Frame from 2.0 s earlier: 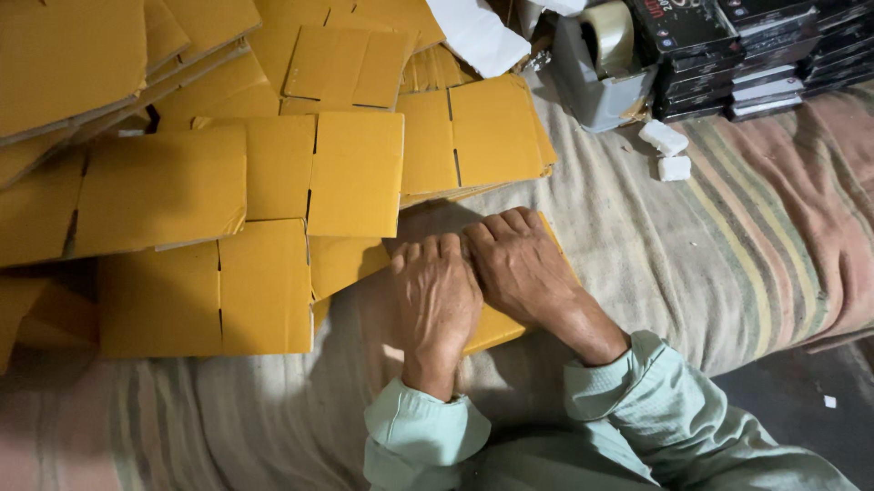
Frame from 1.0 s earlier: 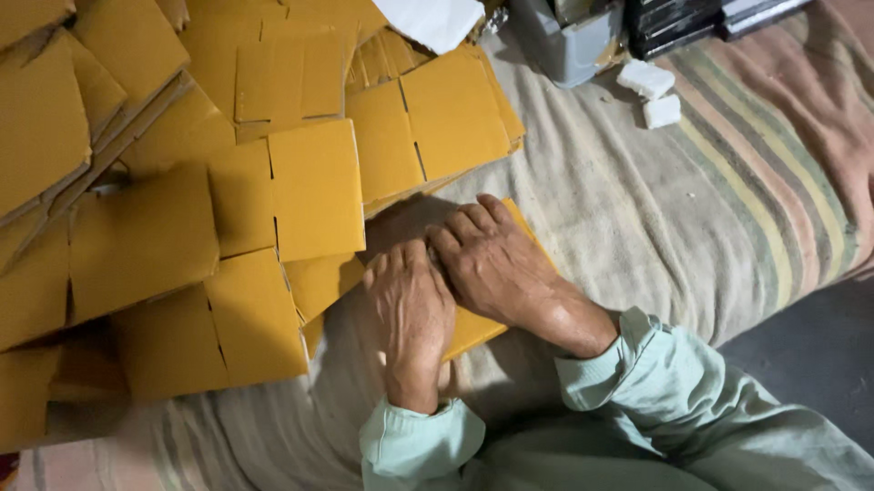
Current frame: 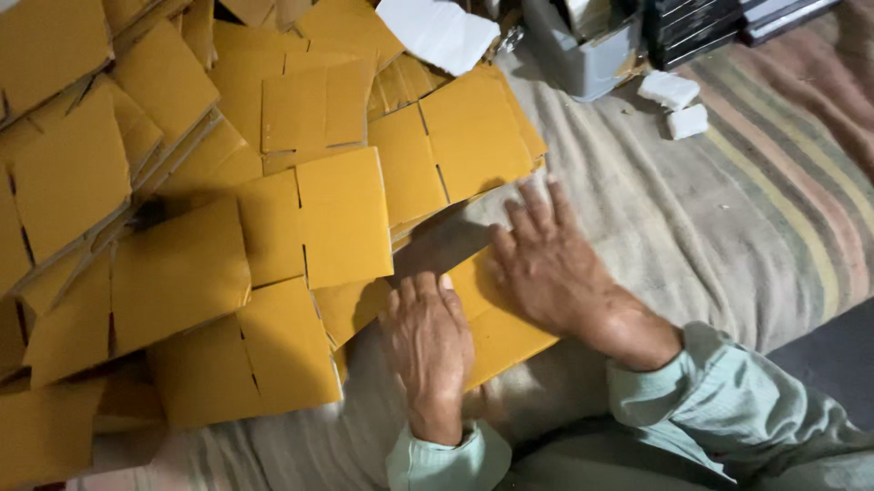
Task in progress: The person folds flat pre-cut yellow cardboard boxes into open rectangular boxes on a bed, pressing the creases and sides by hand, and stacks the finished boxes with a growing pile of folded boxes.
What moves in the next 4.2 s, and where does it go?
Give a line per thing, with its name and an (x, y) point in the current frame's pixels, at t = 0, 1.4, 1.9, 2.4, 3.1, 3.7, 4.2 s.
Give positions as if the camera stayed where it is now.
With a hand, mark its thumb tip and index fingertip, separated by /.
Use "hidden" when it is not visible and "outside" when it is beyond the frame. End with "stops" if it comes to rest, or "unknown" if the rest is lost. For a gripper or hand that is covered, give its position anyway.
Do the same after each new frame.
left hand: (448, 279)/(437, 289) (420, 277)/(420, 280) (425, 277)/(421, 285) (427, 276)/(422, 287) (431, 277)/(424, 292) (440, 285)/(419, 261) (511, 367)/(441, 286)
right hand: (489, 269)/(503, 227) (433, 311)/(423, 262) (440, 311)/(432, 259) (462, 287)/(464, 240) (456, 297)/(449, 250) (510, 370)/(488, 249) (542, 318)/(503, 236)

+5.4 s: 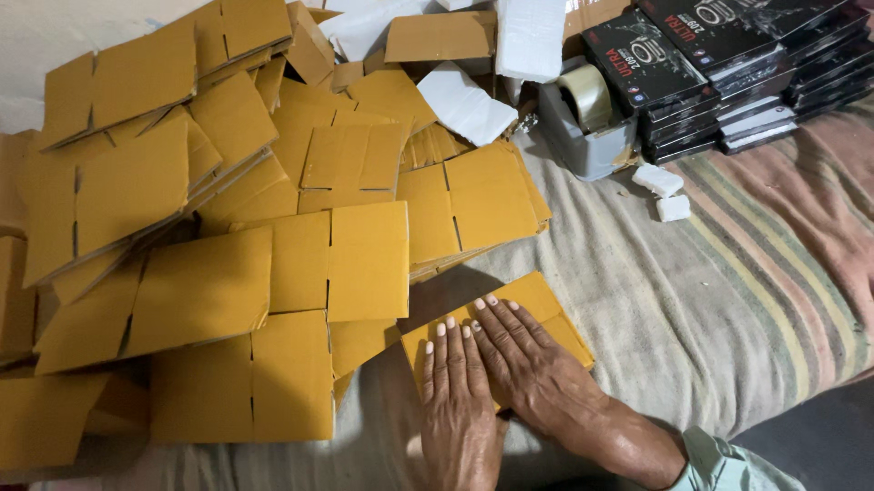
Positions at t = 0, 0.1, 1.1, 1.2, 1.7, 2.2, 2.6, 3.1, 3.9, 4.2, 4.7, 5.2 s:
left hand: (509, 412)/(466, 323) (512, 415)/(463, 324) (481, 416)/(417, 336) (487, 401)/(423, 328) (485, 409)/(424, 329) (496, 402)/(425, 334) (475, 375)/(432, 333) (462, 345)/(433, 313) (462, 325)/(459, 317) (463, 316)/(453, 319) stops
right hand: (499, 378)/(477, 322) (501, 380)/(479, 321) (517, 382)/(515, 305) (521, 371)/(508, 309) (542, 347)/(520, 288) (511, 383)/(510, 291) (510, 344)/(513, 283) (499, 347)/(492, 291) (471, 322)/(478, 309) (470, 323)/(486, 306) (489, 309)/(498, 297) (483, 319)/(488, 307)

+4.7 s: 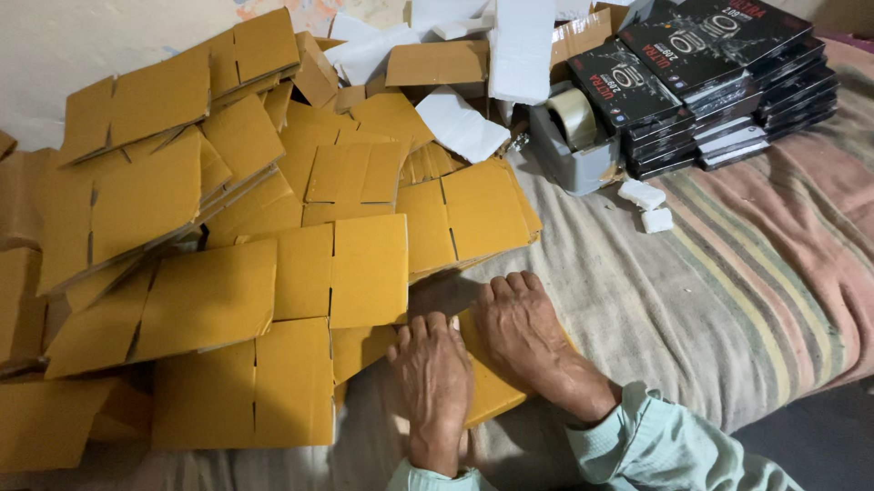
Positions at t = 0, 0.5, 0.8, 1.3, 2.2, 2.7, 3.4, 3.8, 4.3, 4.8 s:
right hand: (484, 318)/(493, 307) (479, 327)/(484, 316) (481, 325)/(489, 315) (478, 321)/(489, 304) (482, 321)/(488, 304) (469, 329)/(479, 315) (478, 333)/(484, 310) (486, 322)/(491, 303) (470, 337)/(467, 298) (478, 334)/(478, 306)

